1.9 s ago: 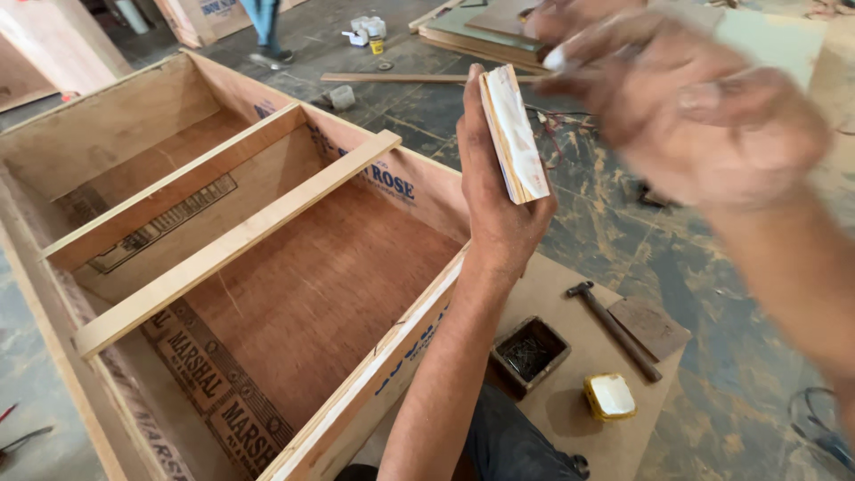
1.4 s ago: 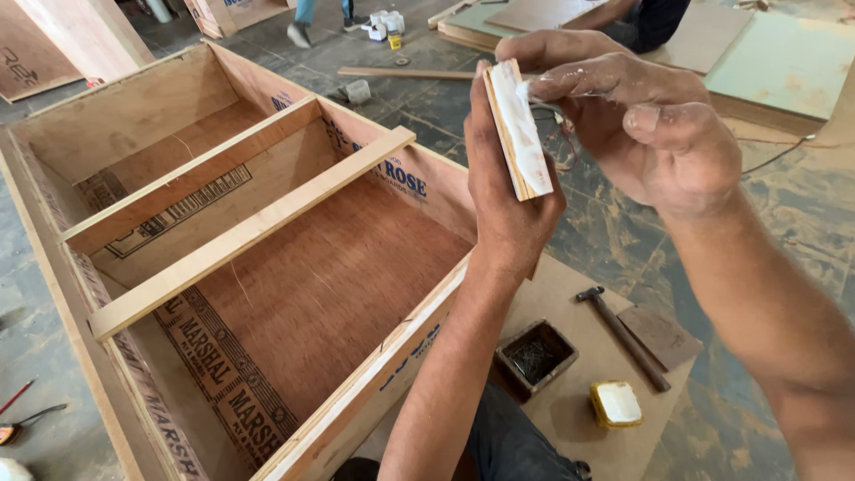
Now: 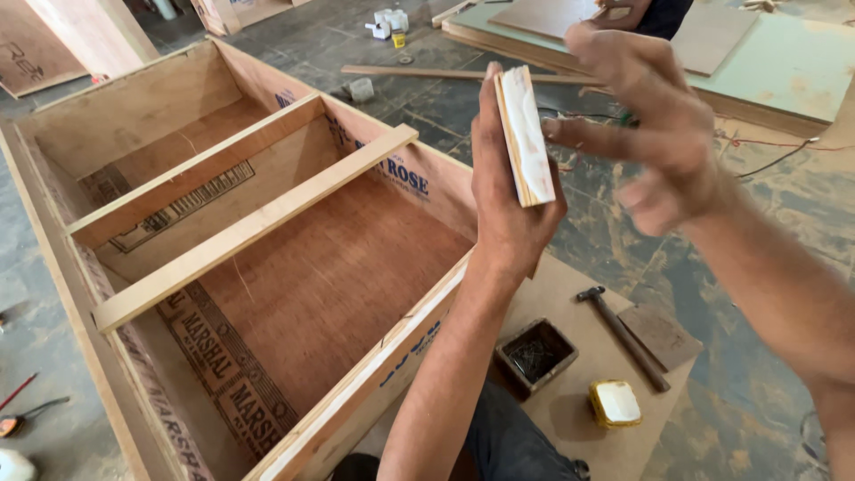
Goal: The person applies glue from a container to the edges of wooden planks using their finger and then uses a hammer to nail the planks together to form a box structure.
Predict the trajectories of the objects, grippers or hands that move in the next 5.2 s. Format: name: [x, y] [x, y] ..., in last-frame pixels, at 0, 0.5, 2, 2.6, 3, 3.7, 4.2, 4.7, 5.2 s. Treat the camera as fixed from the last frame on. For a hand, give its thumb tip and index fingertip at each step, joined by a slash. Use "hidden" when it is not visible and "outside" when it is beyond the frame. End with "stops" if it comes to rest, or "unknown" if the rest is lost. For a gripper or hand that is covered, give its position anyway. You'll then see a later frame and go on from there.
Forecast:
long light plywood plank: [525, 136] [529, 149] [507, 158] [418, 206] [369, 293] [390, 351] [397, 350] stops
left hand: [543, 164]/[488, 89] [546, 162]/[483, 86] [525, 152]/[462, 101] [394, 205]/[360, 188] [241, 388]/[230, 376] [293, 475]/outside outside outside outside
right hand: [638, 193]/[544, 130] [633, 105]/[531, 95] [555, 213]/[570, 183] [524, 203]/[519, 206] [511, 206]/[503, 205] [490, 268]/[494, 258] [489, 280]/[526, 252] [491, 284]/[525, 251] [493, 289]/[529, 254]

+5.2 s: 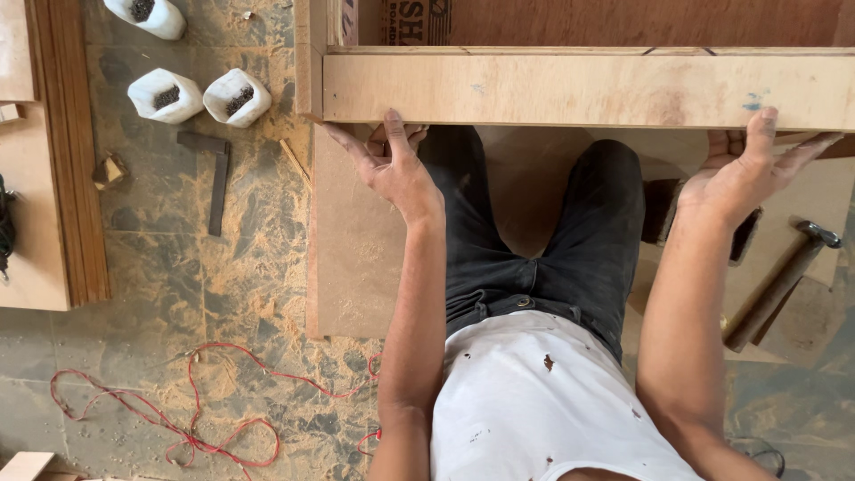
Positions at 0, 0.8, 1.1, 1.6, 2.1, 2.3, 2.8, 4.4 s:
long light plywood plank: [601, 90] [641, 101] [681, 106] [678, 116] [673, 116] [670, 119] [671, 121] [589, 89]
left hand: [392, 116]/[325, 122] [391, 121]/[323, 127] [392, 131]/[326, 135] [396, 137]/[328, 141] [392, 140]/[326, 147] [392, 140]/[325, 142] [393, 142]/[329, 142] [593, 200]/[593, 190]
right hand: [757, 124]/[846, 126] [745, 132]/[794, 143] [762, 123]/[806, 144] [756, 131]/[798, 142] [744, 136]/[789, 149] [739, 138]/[780, 147] [741, 140]/[789, 153] unknown

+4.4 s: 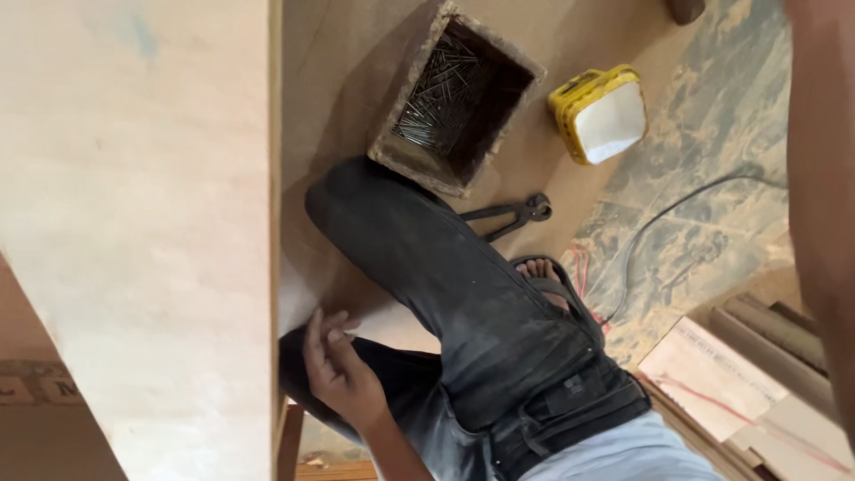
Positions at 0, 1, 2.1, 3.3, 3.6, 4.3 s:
wooden-handled hammer: [684, 8] hidden [581, 24] [480, 60] [421, 427] outside
small brown square board: hidden [666, 118] [614, 227] [614, 227] [614, 227] hidden
small bunch of nails: hidden hidden hidden [290, 459] outside outside
left hand: [333, 330]/[320, 307] [376, 286]/[358, 254] [371, 134]/[364, 109] [295, 452]/[281, 434] outside outside

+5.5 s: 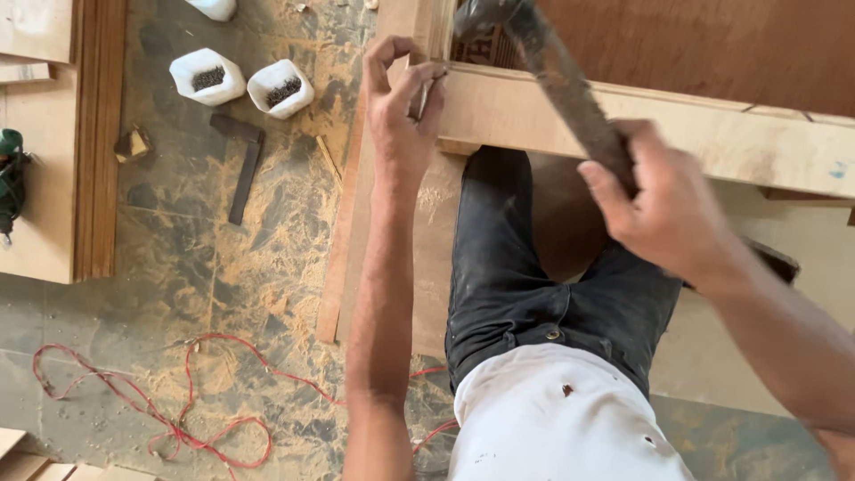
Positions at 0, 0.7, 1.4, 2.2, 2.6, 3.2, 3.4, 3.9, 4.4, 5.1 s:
long light plywood plank: [701, 140] [701, 140] [701, 140] [701, 140] [701, 140] [723, 121] [724, 122] [741, 119] [730, 107] [725, 115]
wooden-handled hammer: [588, 120] [595, 109] [599, 106] [593, 113] [613, 122] [614, 130] [605, 125] [588, 98] [582, 73] [606, 86]
small bunch of nails: [421, 99] [420, 105] [417, 104] [415, 104] [465, 166] [483, 133] [485, 134] hidden hidden hidden
left hand: [441, 82]/[440, 68] [438, 86]/[436, 72] [441, 87]/[435, 74] [432, 86]/[429, 67] [487, 141]/[398, 140] [504, 106]/[420, 112] [508, 106]/[419, 115] [504, 107]/[418, 117] stops
right hand: [580, 169]/[607, 137] [591, 161]/[615, 119] [607, 168]/[642, 128] [595, 147]/[622, 122] [598, 151]/[619, 133] [602, 159]/[614, 142] [600, 159]/[616, 138] [576, 128]/[608, 95] [582, 108]/[608, 77] [595, 127]/[626, 78]

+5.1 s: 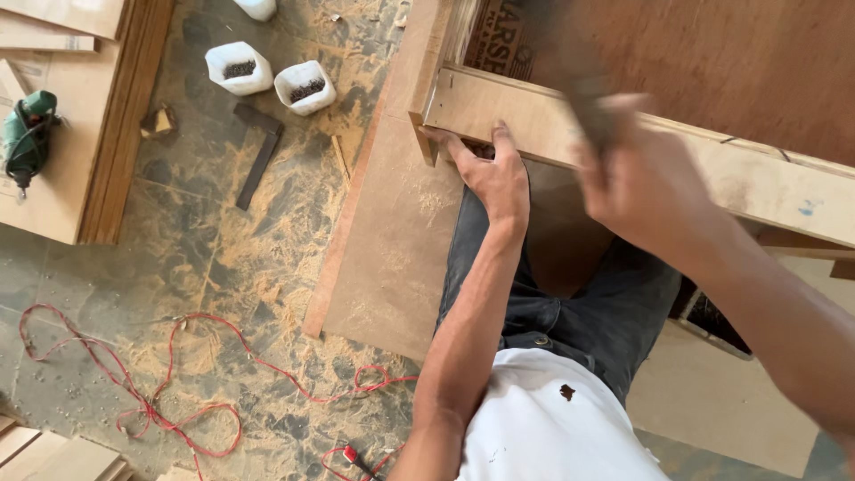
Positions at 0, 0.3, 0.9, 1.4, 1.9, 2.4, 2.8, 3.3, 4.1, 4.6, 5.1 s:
long light plywood plank: [708, 167] [728, 172] [713, 172] [697, 159] [699, 171] [709, 172] [717, 183] [623, 158] [710, 174] stops
wooden-handled hammer: [592, 114] [614, 102] [583, 122] [536, 121] [546, 123] [604, 131] [617, 129] [728, 145] [691, 143] [629, 141] [552, 147]
left hand: [498, 122]/[422, 124] [496, 123]/[428, 123] [497, 123]/[424, 125] [497, 121]/[429, 120] [497, 125]/[422, 124] [498, 129]/[422, 130] [500, 130]/[424, 130] [494, 133]/[424, 130] [470, 153]/[432, 120] stops
right hand: [579, 149]/[610, 109] [601, 138]/[635, 111] [574, 148]/[612, 105] [543, 151]/[571, 131] [553, 160]/[576, 136] [580, 158]/[613, 132] [598, 159]/[616, 130] [621, 160]/[619, 169] [609, 164]/[626, 150] [558, 157]/[581, 129] [545, 172]/[563, 159]

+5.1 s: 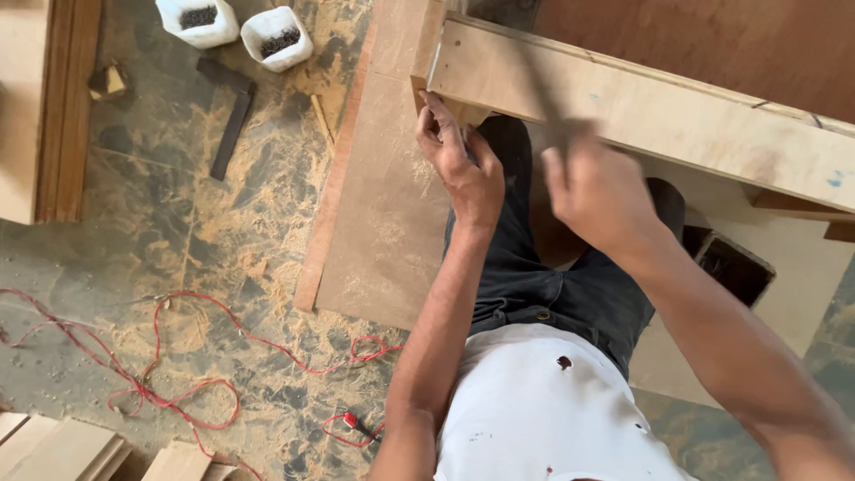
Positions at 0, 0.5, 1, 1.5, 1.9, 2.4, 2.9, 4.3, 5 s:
wooden-handled hammer: [554, 123] [531, 116] [525, 113] [659, 149] [743, 191] [769, 192] [799, 171] [799, 171] hidden
left hand: [465, 132]/[423, 94] [463, 133]/[422, 94] [459, 137]/[421, 93] [486, 139]/[479, 100] [580, 154]/[597, 127] [602, 166]/[588, 111] [603, 198]/[607, 149] [432, 179]/[429, 153] [429, 195]/[434, 175]
right hand: [547, 152]/[566, 136] [540, 146]/[562, 119] [532, 160]/[558, 135] [677, 178]/[712, 125] [810, 225]/[824, 184] [812, 224]/outside outside [436, 96]/[423, 65] [497, 110]/[496, 82]

